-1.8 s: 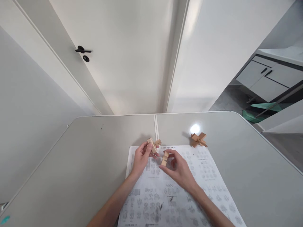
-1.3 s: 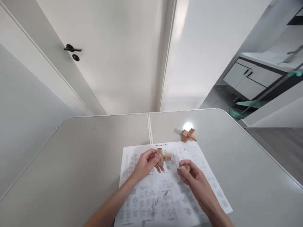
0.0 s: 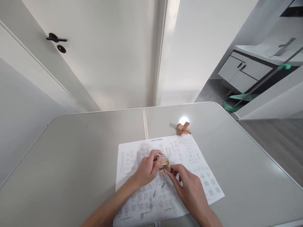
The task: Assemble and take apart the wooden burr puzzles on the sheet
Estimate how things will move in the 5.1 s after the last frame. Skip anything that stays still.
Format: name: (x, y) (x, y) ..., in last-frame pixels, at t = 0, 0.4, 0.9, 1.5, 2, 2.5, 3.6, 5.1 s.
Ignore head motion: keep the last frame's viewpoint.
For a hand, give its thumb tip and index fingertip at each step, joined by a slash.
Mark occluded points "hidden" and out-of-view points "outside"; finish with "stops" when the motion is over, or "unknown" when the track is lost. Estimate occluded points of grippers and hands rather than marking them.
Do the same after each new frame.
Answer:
light wooden block burr puzzle: (164, 164) (164, 165) (165, 165) (164, 165) (165, 166) (165, 166) (189, 143) (187, 141)
left hand: (161, 158)/(163, 157) (161, 159)/(163, 160) (171, 178)/(169, 158) (170, 177)/(168, 156) (171, 182)/(170, 157) (169, 181)/(171, 158) (157, 153)/(158, 149) (149, 151)/(137, 156)
right hand: (170, 173)/(169, 172) (170, 173)/(167, 174) (171, 170)/(170, 168) (170, 170)/(166, 167) (174, 163)/(170, 166) (170, 167)/(170, 176) (191, 145)/(191, 152) (161, 159)/(166, 169)

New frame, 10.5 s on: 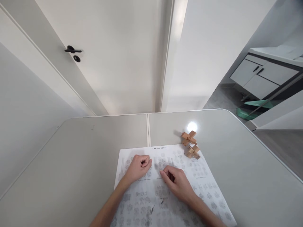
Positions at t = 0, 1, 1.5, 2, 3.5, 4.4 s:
brown wooden cross puzzle: (189, 138) (189, 138) (189, 138) (189, 138) (175, 136) (147, 154)
left hand: (151, 162)/(141, 166) (151, 162)/(141, 166) (151, 162)/(141, 166) (151, 161)/(141, 166) (151, 161)/(141, 166) (150, 168)/(146, 142)
right hand: (161, 172)/(168, 181) (161, 171)/(167, 181) (161, 171)/(167, 181) (172, 141)/(166, 145) (167, 136)/(162, 137) (147, 160)/(150, 167)

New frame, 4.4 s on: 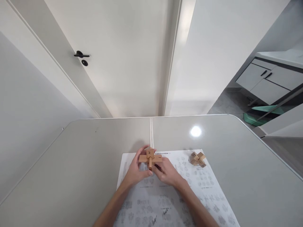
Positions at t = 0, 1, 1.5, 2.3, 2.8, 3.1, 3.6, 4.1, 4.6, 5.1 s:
flat brown notched wooden piece: hidden hidden hidden hidden hidden hidden (133, 150) (140, 148) (137, 149) (144, 153)
flat brown slotted wooden piece: hidden hidden hidden hidden hidden hidden (137, 148) (139, 151) (135, 149) (142, 153)
left hand: (154, 174)/(149, 146) (154, 167)/(145, 147) (155, 170)/(149, 149) (156, 169)/(149, 149) (154, 167)/(148, 148) (154, 166)/(147, 147) (142, 153)/(137, 143) (135, 152)/(143, 144) (126, 146)/(142, 140) (133, 149)/(149, 146)
right hand: (151, 165)/(153, 172) (160, 149)/(153, 152) (158, 153)/(154, 154) (158, 154)/(154, 155) (160, 154)/(156, 156) (166, 150)/(162, 152) (158, 153)/(158, 157) (154, 156)/(153, 159) (154, 157)/(152, 160) (158, 152)/(154, 150)

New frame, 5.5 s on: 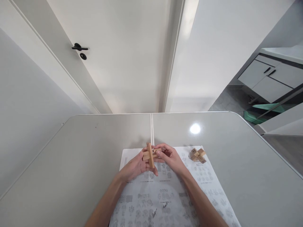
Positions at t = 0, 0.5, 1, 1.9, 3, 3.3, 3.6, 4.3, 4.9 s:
flat brown notched wooden piece: (151, 154) (151, 155) (150, 154) (147, 155) (156, 164) (156, 164) (156, 163) (152, 163) (153, 163)
flat brown slotted wooden piece: (151, 156) (149, 156) (143, 155) (135, 155) (146, 153) (146, 152) (147, 155) (144, 151) (145, 153)
left hand: (143, 150)/(157, 147) (141, 151)/(154, 152) (141, 150)/(147, 152) (134, 147)/(142, 150) (149, 151)/(149, 154) (150, 151)/(149, 150) (152, 155)/(150, 150) (147, 151)/(146, 148) (148, 152)/(148, 147)
right hand: (157, 151)/(154, 150) (157, 151)/(156, 153) (157, 151)/(156, 152) (154, 153)/(154, 155) (156, 149)/(159, 156) (156, 149)/(158, 156) (156, 149)/(159, 156) (154, 151)/(152, 153) (158, 149)/(155, 150)

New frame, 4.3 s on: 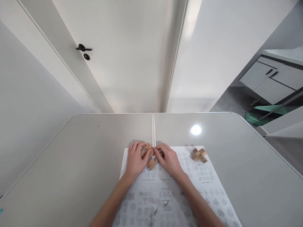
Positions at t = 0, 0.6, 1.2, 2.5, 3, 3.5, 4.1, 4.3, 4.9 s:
light wooden block burr puzzle: (199, 155) (199, 155) (199, 155) (199, 155) (199, 155) (199, 154) (167, 161) (170, 162) (173, 171)
flat brown notched wooden piece: (151, 155) (150, 156) (152, 156) (129, 161) (131, 159) stops
flat brown notched wooden piece: (154, 161) (155, 161) (153, 160) (134, 161) stops
flat brown slotted wooden piece: (146, 150) (147, 151) (149, 152) (125, 155) stops
left hand: (149, 150)/(148, 146) (150, 150)/(149, 146) (156, 161)/(157, 148) (120, 157)/(120, 149) (123, 157)/(123, 149) (136, 161)/(139, 154) (171, 168)/(170, 154) (176, 171)/(174, 155) (178, 187)/(180, 165)
right hand: (156, 150)/(154, 152) (160, 148)/(157, 149) (160, 151)/(155, 148) (199, 166)/(195, 163) (217, 161)/(215, 158) (202, 157)/(202, 166) (173, 164)/(171, 173) (175, 165)/(171, 175) (173, 178)/(177, 187)

